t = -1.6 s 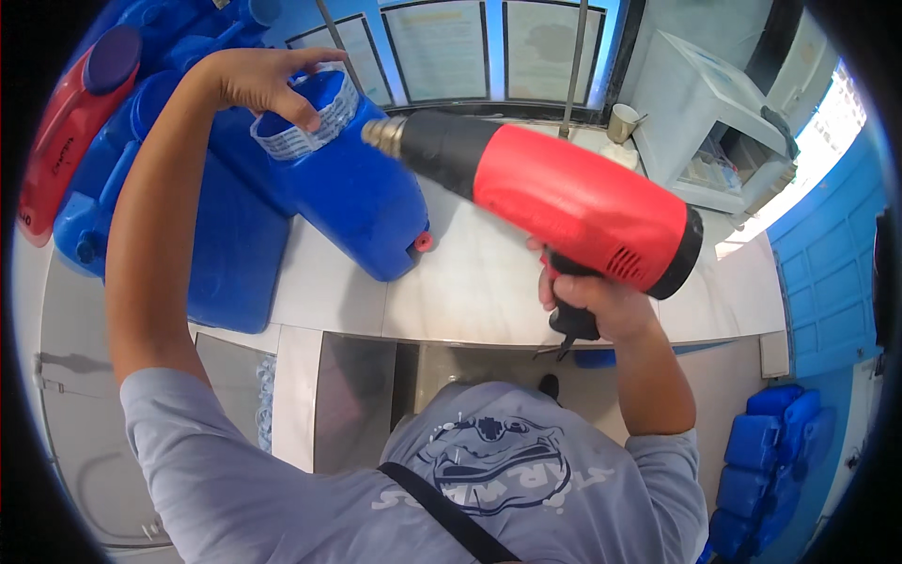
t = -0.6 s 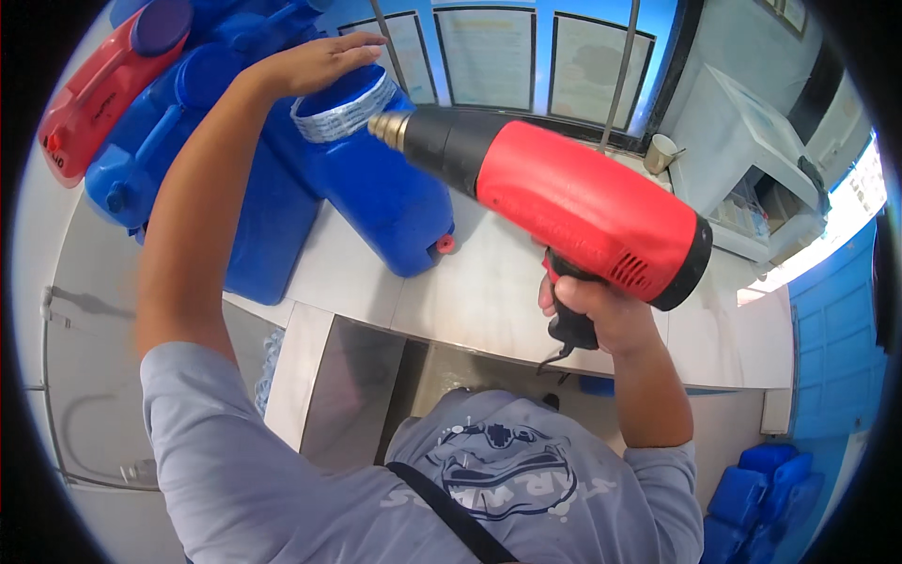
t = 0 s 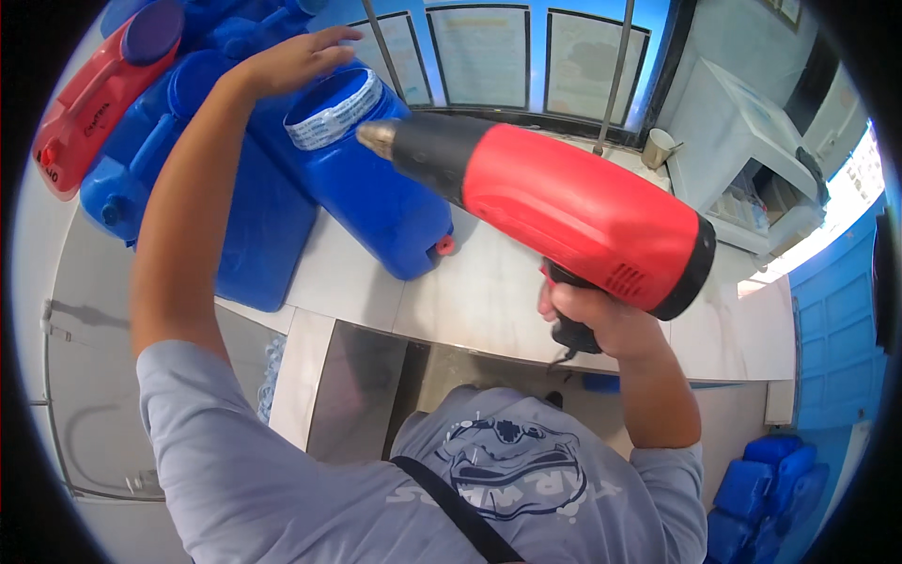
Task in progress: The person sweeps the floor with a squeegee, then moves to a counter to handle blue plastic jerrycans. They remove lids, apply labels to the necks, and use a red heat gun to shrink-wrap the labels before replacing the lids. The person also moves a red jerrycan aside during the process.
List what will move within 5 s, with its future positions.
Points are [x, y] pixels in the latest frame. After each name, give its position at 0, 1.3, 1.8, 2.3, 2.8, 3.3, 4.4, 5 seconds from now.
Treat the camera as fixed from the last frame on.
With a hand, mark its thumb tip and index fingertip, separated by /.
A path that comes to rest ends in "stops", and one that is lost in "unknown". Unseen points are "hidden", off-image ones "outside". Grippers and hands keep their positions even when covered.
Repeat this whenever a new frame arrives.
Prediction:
red and black heat gun: [564, 204] [556, 193] [715, 232] [862, 190] [770, 121] [777, 129] stops
dark blue jerrycan with red tap: [378, 186] [369, 191] [373, 175] [400, 171] [387, 171] [385, 177] [378, 184] [384, 174]
large white printed shrink band: [338, 121] [335, 120] [341, 114] [352, 92] [359, 83] [357, 98] hidden [347, 123]
left hand: [348, 53]/[357, 42] [322, 66]/[344, 36] [347, 88]/[367, 52] [356, 89]/[338, 72] [386, 94]/[339, 73] [349, 130]/[352, 70] [376, 127]/[336, 78] [223, 104]/[211, 82]
right hand: [563, 289]/[549, 247] [548, 286]/[544, 259] [726, 330]/[698, 270] [857, 216]/[847, 210] [787, 120]/[791, 103] [687, 268]/[679, 204] [349, 87]/[349, 78] [422, 132]/[431, 100]

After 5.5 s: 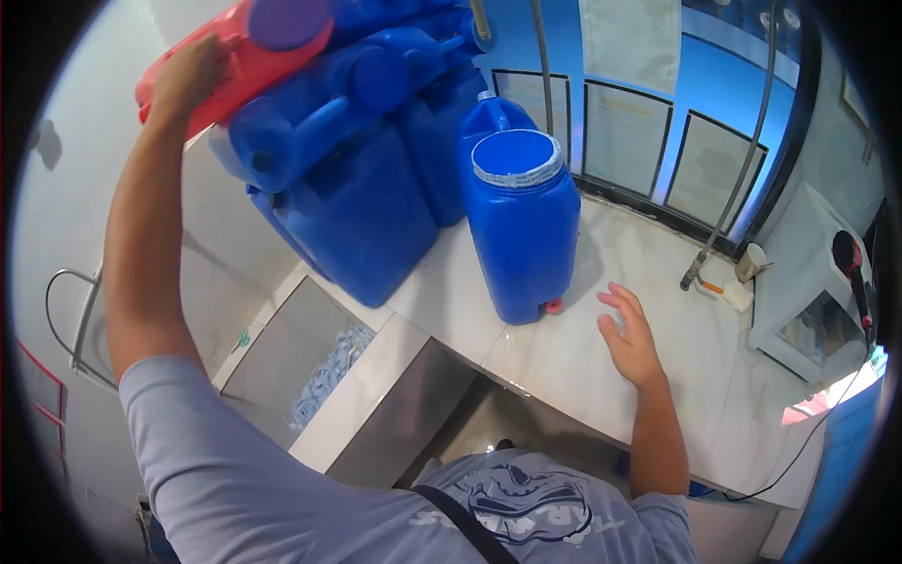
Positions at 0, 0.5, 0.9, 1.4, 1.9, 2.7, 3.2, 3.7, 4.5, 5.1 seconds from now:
red jerrycan with purple lid: [240, 59] [123, 296] [569, 504] [326, 463] [270, 419] [461, 545] stops
light blue jerrycan: [310, 113] [310, 113] [310, 113] [310, 113] [310, 113] [250, 94] hidden hidden [742, 373] [772, 370]
round blue lid: [378, 76] [378, 76] [378, 76] hidden hidden hidden hidden hidden [756, 212] [763, 216]
small white printed shrink label: hidden hidden hidden hidden hidden hidden hidden hidden [795, 364] [814, 387]
right hand: [603, 319]/[604, 297] [705, 380]/[702, 369] [720, 457]/[720, 438] [697, 443]/[694, 430] [598, 422]/[596, 407] [662, 475]/[669, 461] [802, 357]/[802, 350] [819, 325]/[817, 324] [798, 369]/[799, 359] [811, 397]/[820, 382]

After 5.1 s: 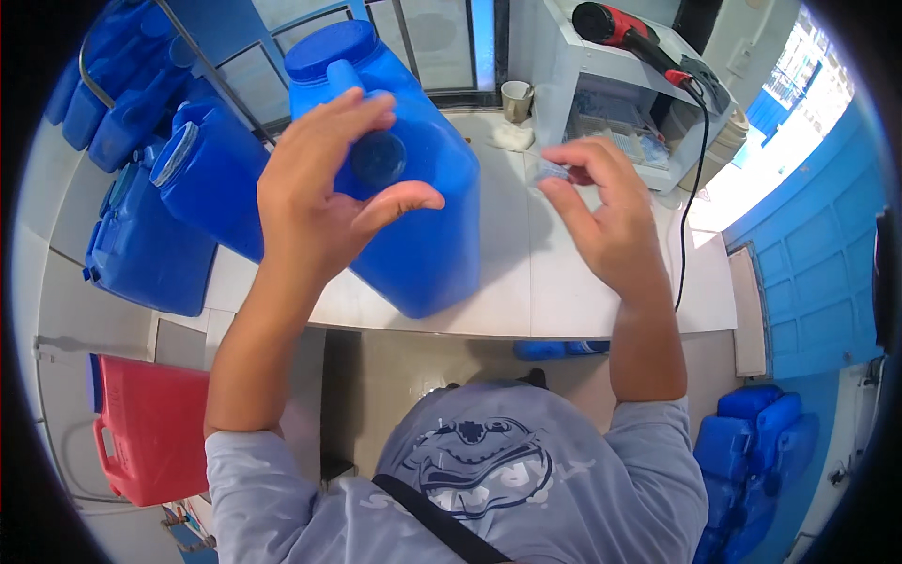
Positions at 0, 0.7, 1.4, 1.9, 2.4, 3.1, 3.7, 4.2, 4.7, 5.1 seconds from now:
red and black heat gun: [623, 32] [623, 32] [623, 32] [623, 32] [611, 22] [748, 91] [683, 181] [660, 212] [757, 164] [681, 23]
small white printed shrink label: [552, 172] [525, 203] [533, 224] [397, 235] [311, 189] [375, 167] [361, 172] stops
left hand: [428, 203]/[374, 101] [519, 218]/[516, 201] [513, 222]/[487, 215] [377, 243]/[359, 229] [295, 179]/[290, 167] [360, 188]/[353, 137] [368, 202]/[361, 93] [347, 226]/[332, 87] [359, 208]/[336, 131] [367, 192]/[345, 136]
right hand: [553, 188]/[558, 161] [547, 256]/[557, 217] [565, 222]/[552, 223] [567, 74]/[586, 51] [612, 35]/[629, 41] [759, 200]/[701, 122] [707, 284]/[673, 206] [685, 327]/[652, 250] [754, 288]/[721, 208] [680, 69]/[686, 58]

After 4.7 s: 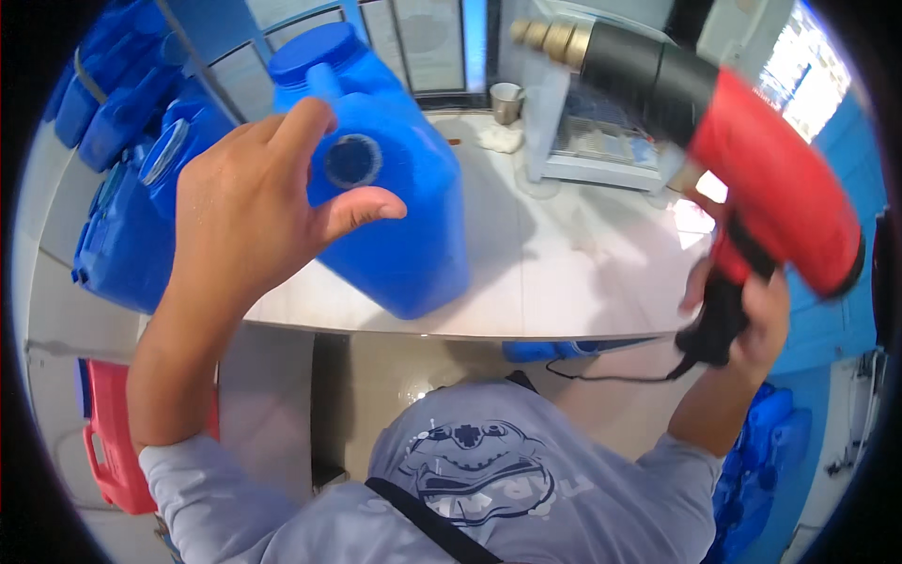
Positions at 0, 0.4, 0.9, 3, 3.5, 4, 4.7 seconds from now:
red and black heat gun: [747, 155] [661, 20] [620, 42] stops
light blue jerrycan: [388, 183] [388, 183] [366, 193] [308, 93] [371, 117] [415, 149] [417, 134]
round blue lid: [311, 52] [311, 52] [305, 48] [533, 201] [449, 123] [537, 230] [545, 235]
small white printed shrink label: [352, 161] [352, 161] [317, 174] [434, 142] hidden hidden hidden
left hand: [348, 206]/[325, 126] [357, 188]/[335, 130] [330, 79]/[307, 111] [443, 166]/[446, 142] outside/[342, 18] [359, 15]/[385, 43] [376, 267]/[370, 263]
right hand: [749, 275]/[711, 199] [667, 65]/[672, 55] [517, 38]/outside [530, 209]/[536, 171] [454, 116]/[446, 111] [544, 239]/[540, 202] [624, 131]/[626, 131]

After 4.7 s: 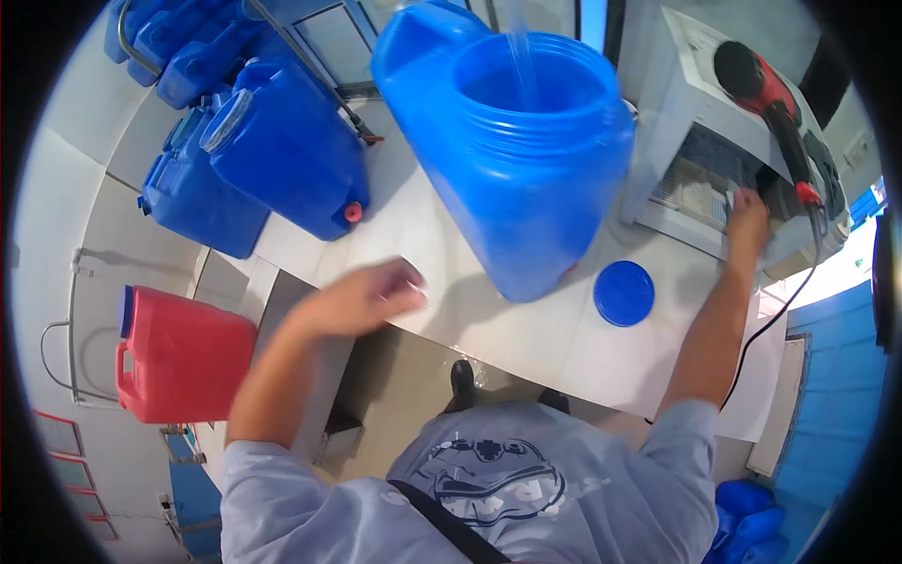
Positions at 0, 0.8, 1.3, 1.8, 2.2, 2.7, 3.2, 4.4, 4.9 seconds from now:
red and black heat gun: [765, 93] [765, 93] [765, 93] [792, 63] hidden [420, 231] [406, 218] hidden [764, 91]
small white printed shrink label: hidden [514, 310] [416, 267] [351, 218] [360, 213] [362, 213] [365, 212] [361, 205] [331, 210]
left hand: [424, 292]/[424, 279] [505, 300]/[510, 290] [409, 264]/[412, 261] [354, 216]/[350, 224] [369, 212]/[360, 217] [379, 220]/[353, 213] [379, 221]/[358, 213] [363, 200]/[364, 202] [287, 236]/[307, 215]
right hand: [743, 203]/[745, 201] [534, 329]/[533, 324] [736, 139]/[764, 124] [803, 103]/[799, 121] [738, 548]/[809, 329] [418, 302]/[423, 294] [400, 271]/[408, 261] unknown

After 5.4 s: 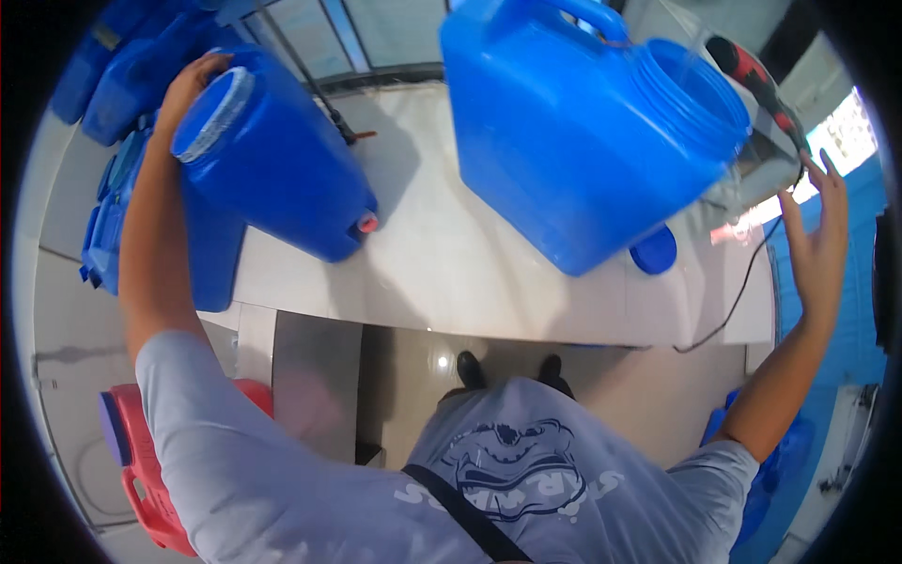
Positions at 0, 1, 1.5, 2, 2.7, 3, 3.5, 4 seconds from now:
dark blue jerrycan with red tap: [279, 158] [519, 436] [590, 435] [747, 386] [747, 386] [747, 386] [747, 386] hidden
red jerrycan with purple lid: [145, 472] [145, 472] [145, 472] [145, 472] [145, 472] [198, 437] [215, 351] [293, 220]
large white printed shrink band: [221, 118] [579, 463] [625, 436] [776, 399] [776, 399] [776, 399] hidden hidden
left hand: [217, 78]/[227, 56] [455, 477]/[455, 448] [570, 439]/[561, 425] [710, 427]/[707, 420] [148, 446]/[125, 428] [120, 459]/[115, 449] [130, 342]/[120, 329] [110, 208]/[118, 191]
right hand: [793, 192]/[810, 160] [546, 450]/[559, 405] outside [623, 537]/[621, 537] [631, 423]/[632, 413] [634, 387]/[632, 366] [503, 344]/[490, 306] [365, 291]/[373, 233]

